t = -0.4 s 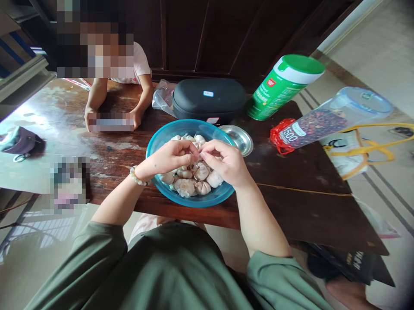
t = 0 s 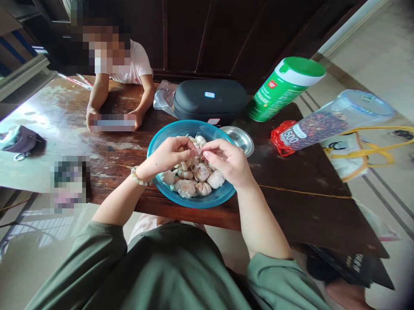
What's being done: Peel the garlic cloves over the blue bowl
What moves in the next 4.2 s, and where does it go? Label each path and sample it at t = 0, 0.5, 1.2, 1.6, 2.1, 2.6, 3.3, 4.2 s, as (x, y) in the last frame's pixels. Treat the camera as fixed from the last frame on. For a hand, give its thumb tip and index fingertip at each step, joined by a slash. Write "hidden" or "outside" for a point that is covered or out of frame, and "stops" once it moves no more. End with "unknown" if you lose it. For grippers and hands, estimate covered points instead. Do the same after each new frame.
garlic clove: (197, 150) (198, 153) (195, 153) (196, 151) (197, 155) (197, 152) (196, 145) (192, 141)
left hand: (198, 153)/(196, 155) (200, 159)/(197, 160) (196, 157)/(195, 157) (199, 158)/(193, 159) (203, 160)/(196, 158) (199, 159)/(195, 158) (195, 160)/(203, 143) (195, 145)/(197, 137)
right hand: (204, 153)/(202, 152) (202, 155)/(202, 158) (205, 153)/(204, 155) (206, 152)/(207, 154) (200, 158)/(199, 161) (203, 155)/(203, 158) (201, 154)/(197, 153) (204, 153)/(202, 150)

